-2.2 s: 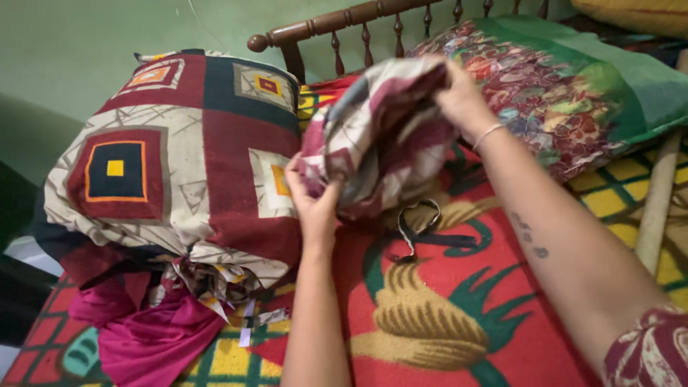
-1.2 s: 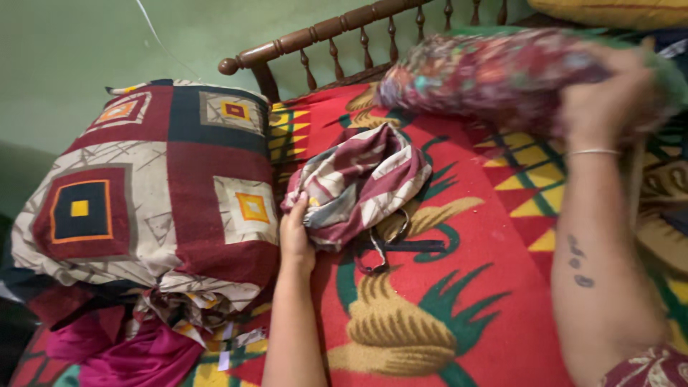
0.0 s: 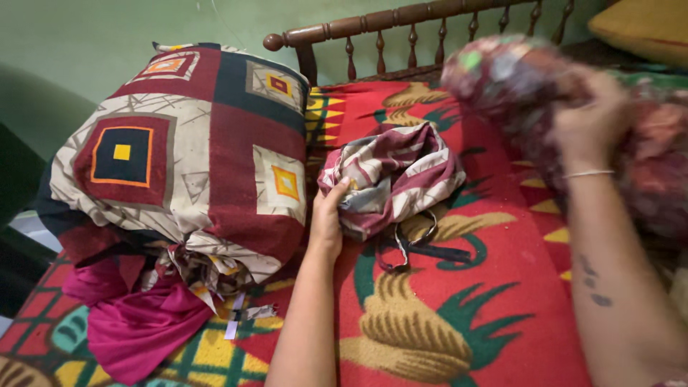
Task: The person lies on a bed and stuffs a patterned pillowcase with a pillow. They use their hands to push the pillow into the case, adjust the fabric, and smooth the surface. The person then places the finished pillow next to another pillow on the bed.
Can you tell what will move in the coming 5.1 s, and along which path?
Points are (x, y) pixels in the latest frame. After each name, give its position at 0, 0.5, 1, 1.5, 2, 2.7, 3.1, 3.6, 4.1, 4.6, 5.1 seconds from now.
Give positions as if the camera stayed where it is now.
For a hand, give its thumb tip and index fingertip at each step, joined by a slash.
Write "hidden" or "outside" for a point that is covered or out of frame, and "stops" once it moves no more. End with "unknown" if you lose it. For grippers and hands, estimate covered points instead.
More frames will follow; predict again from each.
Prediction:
maroon geometric-patterned pillowcase: (392, 178) (391, 176) (363, 175) (357, 144) (364, 158) (362, 159) (374, 159) (396, 160) (376, 152) (386, 152) (361, 173)
green and floral pillow: (581, 129) (572, 97) (532, 124) (524, 199) (550, 170) (557, 179) (569, 177) (581, 188) (577, 193) (582, 191) (532, 144)
left hand: (343, 180)/(347, 166) (333, 174)/(334, 161) (340, 162)/(339, 144) (359, 172)/(344, 138) (404, 183)/(382, 140) (388, 184)/(396, 143) (425, 203)/(438, 160) (393, 182)/(381, 161) (437, 179)/(394, 150) (419, 182)/(419, 149) (449, 205)/(443, 165)
right hand: (567, 96)/(566, 78) (599, 15)/outside (570, 86)/(560, 61) (435, 218)/(381, 172) (469, 119)/(463, 103) (400, 189)/(399, 169) (406, 150)/(403, 142) (467, 133)/(473, 104) (502, 143)/(536, 108) (532, 91)/(554, 91) (465, 107)/(482, 96)

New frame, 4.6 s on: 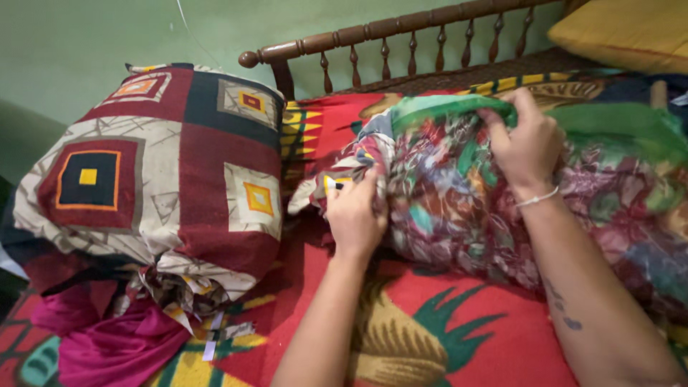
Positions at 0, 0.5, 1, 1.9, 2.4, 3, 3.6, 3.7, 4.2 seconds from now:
maroon geometric-patterned pillowcase: (346, 170) (323, 191) (312, 203) (324, 176) (325, 171) (346, 171) stops
green and floral pillow: (537, 199) (493, 156) (494, 145) stops
left hand: (381, 197)/(377, 166) (409, 218)/(400, 180) (410, 230)/(397, 196) (352, 242)/(343, 184) (332, 202)/(328, 176) stops
right hand: (478, 109)/(498, 107) (425, 124)/(440, 113) (335, 168)/(334, 137) (357, 147)/(356, 134) (354, 232)/(354, 219) (416, 172)/(411, 165) stops

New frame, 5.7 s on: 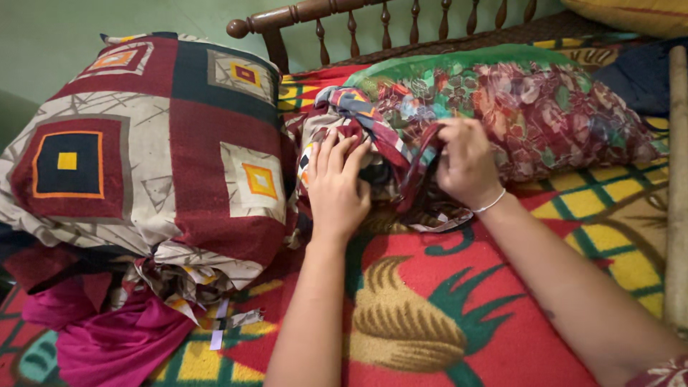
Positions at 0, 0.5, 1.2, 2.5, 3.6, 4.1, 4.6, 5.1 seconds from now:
maroon geometric-patterned pillowcase: (363, 145) (360, 140) (345, 145) (370, 151) (369, 144) (363, 151) (388, 149) (319, 169)
green and floral pillow: (507, 113) (507, 113) (507, 113) (507, 113) (507, 113) (500, 117) (644, 126) (540, 134)
left hand: (356, 180)/(364, 139) (371, 196)/(366, 140) (365, 183)/(368, 172) (381, 194)/(366, 164) (381, 194)/(369, 152) (360, 191)/(364, 171) (365, 160)/(370, 136) (375, 89)/(362, 72)
right hand: (447, 144)/(443, 134) (451, 109)/(456, 116) (409, 123)/(410, 120) (465, 149)/(472, 141) (444, 166)/(429, 143) (513, 165)/(511, 125) (655, 111)/(636, 83) (526, 69)/(514, 53)

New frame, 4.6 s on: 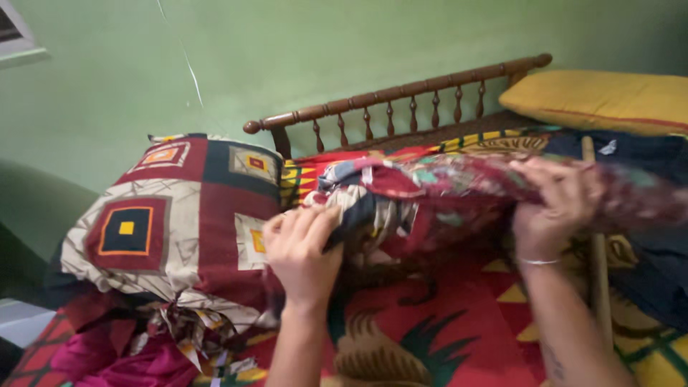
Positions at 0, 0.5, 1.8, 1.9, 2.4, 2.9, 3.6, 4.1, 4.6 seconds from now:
maroon geometric-patterned pillowcase: (349, 215) (306, 234) (323, 203) (331, 205) (336, 214) (345, 207) (339, 211) (348, 207) (334, 200)
green and floral pillow: (505, 196) (473, 203) (446, 195) stops
left hand: (334, 224)/(335, 206) (348, 174)/(338, 163) (374, 215)/(364, 199) (390, 224)/(387, 211) (405, 240)/(400, 231) (348, 236)/(330, 214) (325, 224)/(317, 223) (359, 253)/(333, 208) (309, 227)/(313, 201)
right hand: (537, 185)/(518, 167) (463, 156)/(453, 146) (375, 193)/(384, 194) (390, 181)/(387, 189) (389, 198)/(391, 173) (404, 187)/(405, 173) (374, 245)/(376, 248) (401, 221)/(401, 226) (361, 254)/(340, 244)

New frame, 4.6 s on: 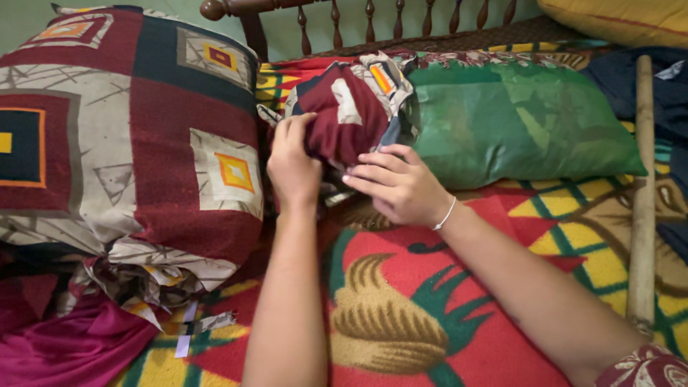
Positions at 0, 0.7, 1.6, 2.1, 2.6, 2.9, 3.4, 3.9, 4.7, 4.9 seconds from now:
maroon geometric-patterned pillowcase: (342, 116) (343, 122) (358, 111) (378, 112) (374, 114) (369, 114) (361, 116) (364, 114) (373, 108) (376, 105)
green and floral pillow: (511, 120) (511, 120) (511, 120) (511, 120) (511, 120) (511, 120) (511, 120) (511, 120) (548, 104) (554, 104)
left hand: (304, 151)/(312, 115) (285, 145)/(298, 124) (380, 177)/(375, 112) (380, 180)/(374, 110) (337, 165)/(337, 112) (326, 151)/(322, 105) (317, 145)/(319, 108) (319, 152)/(319, 111) (350, 159)/(326, 109) (338, 154)/(324, 116)
right hand: (375, 191)/(349, 177) (393, 210)/(395, 208) (413, 130)/(409, 108) (463, 111)/(461, 93) (448, 124)/(438, 116) (385, 181)/(378, 170) (403, 192)/(407, 196) (420, 151)/(443, 161) (448, 127)/(452, 116) (455, 132)/(457, 110)

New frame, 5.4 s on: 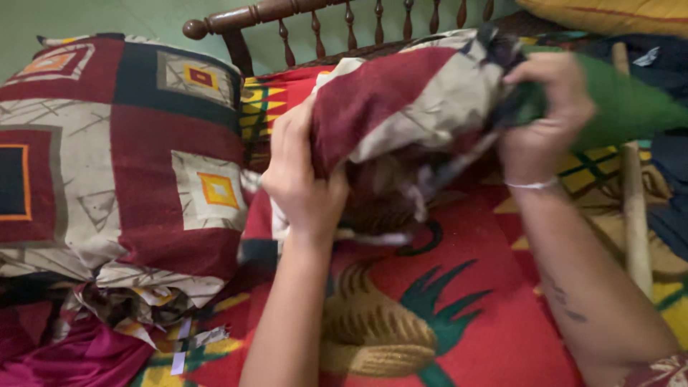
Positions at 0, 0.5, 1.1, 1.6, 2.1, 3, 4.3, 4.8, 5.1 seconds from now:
maroon geometric-patterned pillowcase: (392, 129) (333, 154) (289, 140) (288, 141) (295, 146) (337, 145) (342, 145) (372, 140) (365, 147)
green and floral pillow: (586, 99) (539, 117) (447, 104) (428, 102) (442, 96) (546, 133) (563, 126) (577, 119) (577, 119)
left hand: (328, 144)/(312, 94) (283, 128)/(241, 97) (384, 158)/(342, 108) (354, 142)/(309, 118) (358, 170)/(330, 123) (304, 149)/(291, 135) (418, 138)/(399, 131) (480, 200)/(481, 158) (463, 217)/(466, 189)
right hand: (513, 87)/(517, 86) (414, 101)/(420, 61) (388, 99)/(384, 88) (401, 193)/(400, 122) (453, 124)/(439, 110) (549, 114)/(524, 86) (443, 118)/(433, 101) (462, 99)/(456, 81) (442, 113)/(443, 83)

